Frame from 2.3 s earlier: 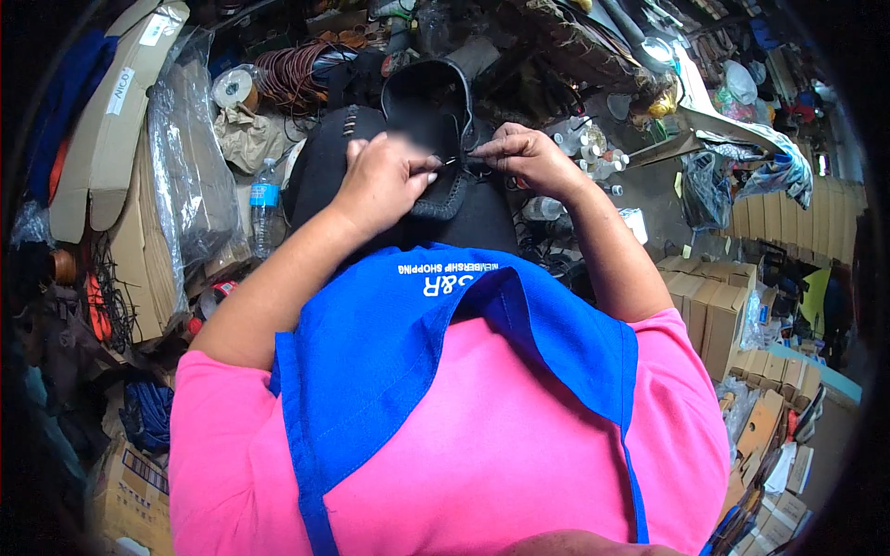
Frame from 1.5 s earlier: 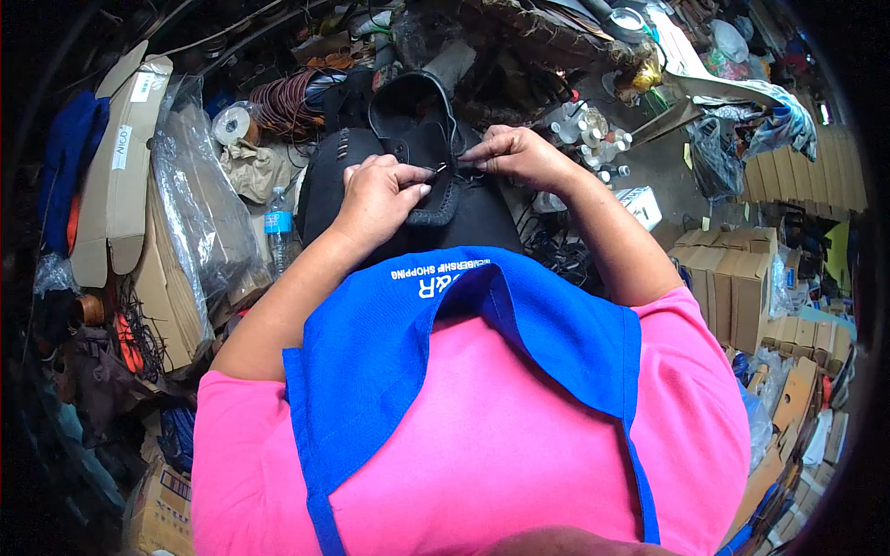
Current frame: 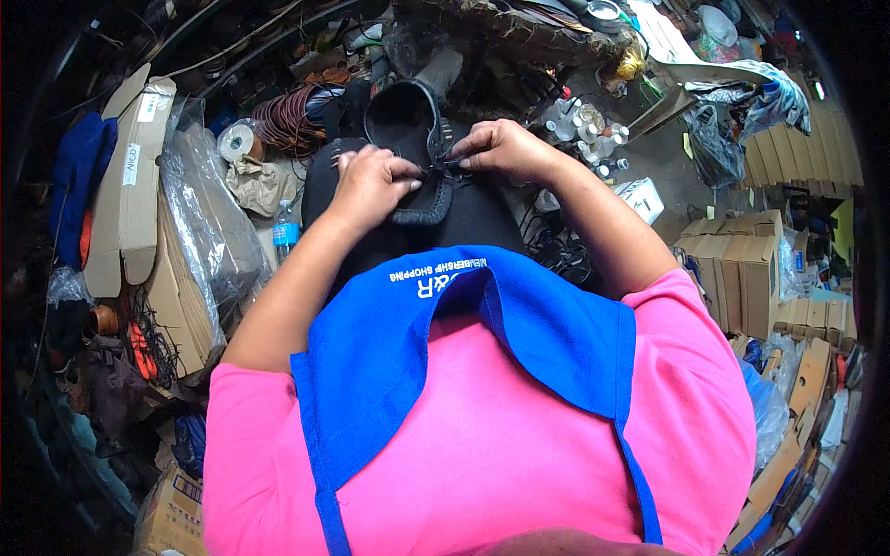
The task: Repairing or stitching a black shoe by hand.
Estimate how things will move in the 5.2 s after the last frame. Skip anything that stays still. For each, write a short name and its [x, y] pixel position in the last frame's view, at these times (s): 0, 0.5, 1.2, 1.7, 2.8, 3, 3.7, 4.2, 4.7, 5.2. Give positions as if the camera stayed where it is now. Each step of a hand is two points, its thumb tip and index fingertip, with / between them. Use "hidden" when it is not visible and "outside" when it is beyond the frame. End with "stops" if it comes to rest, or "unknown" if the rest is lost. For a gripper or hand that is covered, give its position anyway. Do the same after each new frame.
sewing needle with thread: [426, 172] [427, 174] [436, 168] [432, 171] [437, 166] [433, 167] [433, 169] [432, 164] [411, 170] [404, 135]
left hand: [413, 187]/[411, 176] [414, 190]/[412, 178] [418, 181]/[413, 168] [417, 189]/[416, 179] [422, 175]/[427, 166] [414, 180]/[417, 169] [416, 177]/[415, 171] [416, 175]/[410, 165] [386, 179]/[382, 173] [397, 147]/[393, 135]
right hand: [463, 171]/[448, 158] [478, 156]/[453, 145] [478, 163]/[463, 147] [473, 166]/[463, 150] [469, 165]/[458, 160] [471, 163]/[459, 155] [467, 161]/[456, 154] stops

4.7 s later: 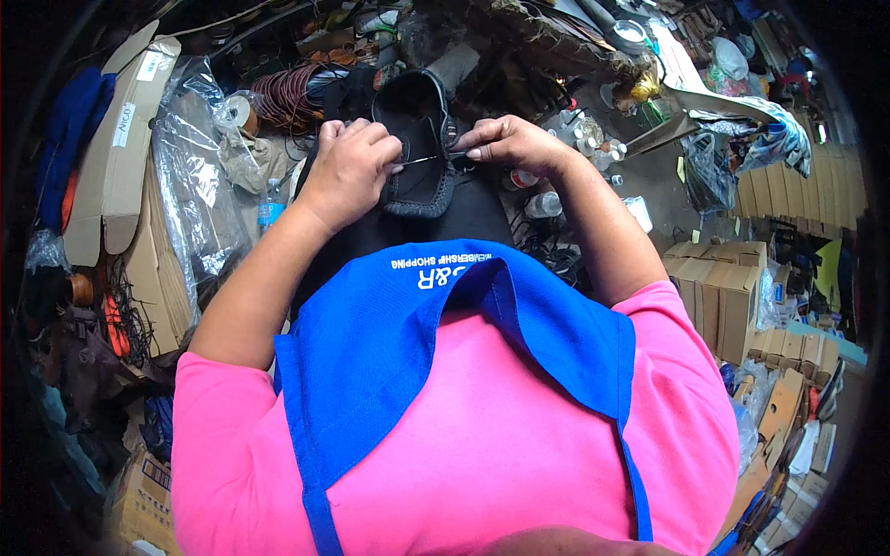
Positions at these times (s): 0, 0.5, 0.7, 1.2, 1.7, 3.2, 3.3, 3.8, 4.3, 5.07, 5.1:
sewing needle with thread: [416, 161] [413, 124] [367, 162] [431, 148] [382, 163] [346, 164] [399, 164] [440, 161] stops
left hand: [388, 167]/[386, 161] [404, 136]/[402, 123] [346, 149]/[349, 137] [422, 152]/[433, 135] [365, 168]/[371, 155] [337, 179]/[338, 168] [371, 179]/[378, 165] [414, 176]/[418, 165] [416, 165]/[425, 155] [425, 171]/[426, 162] [424, 171]/[424, 161]
right hand: [471, 160]/[455, 150] [471, 159]/[455, 149] [473, 159]/[459, 151] [483, 146]/[463, 141] [483, 165]/[468, 155] [486, 178]/[461, 158] [486, 174]/[463, 155] [484, 161]/[468, 155] [479, 152]/[474, 153] [482, 168]/[466, 162] [480, 168]/[466, 161]

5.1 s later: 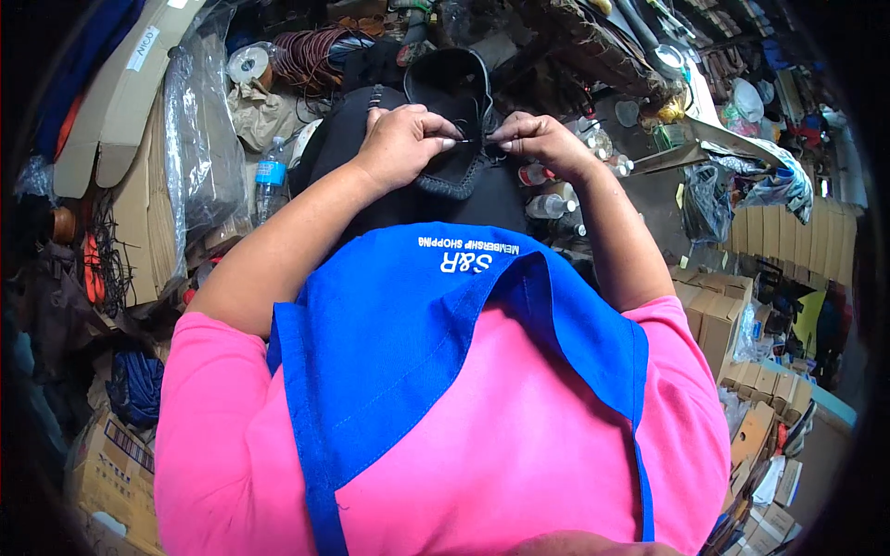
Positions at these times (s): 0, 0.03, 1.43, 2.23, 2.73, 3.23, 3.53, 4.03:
sewing needle with thread: [464, 140] [465, 139] [421, 139] [422, 144] [420, 139] [410, 137] stops
left hand: [448, 143]/[450, 134] [447, 142]/[448, 133] [457, 132]/[469, 129] [478, 128]/[456, 131] [465, 131]/[459, 130] [457, 132]/[458, 125] [463, 134]/[468, 131] [468, 133]/[472, 132]
right hand: [504, 150]/[489, 141] [503, 150]/[489, 141] [507, 148]/[489, 136] [512, 147]/[498, 136] [514, 144]/[499, 133] stops

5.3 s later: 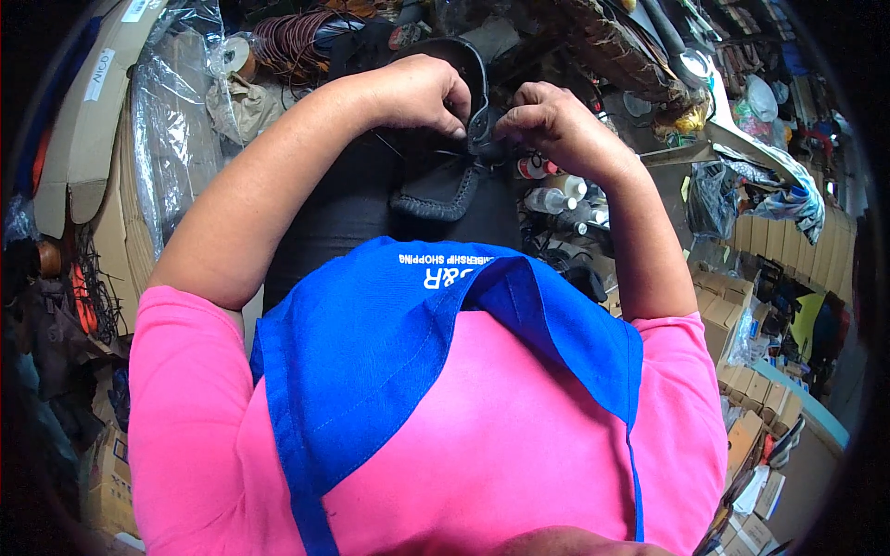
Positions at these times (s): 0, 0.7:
right hand: [519, 138]/[499, 131] [502, 156]/[487, 149]

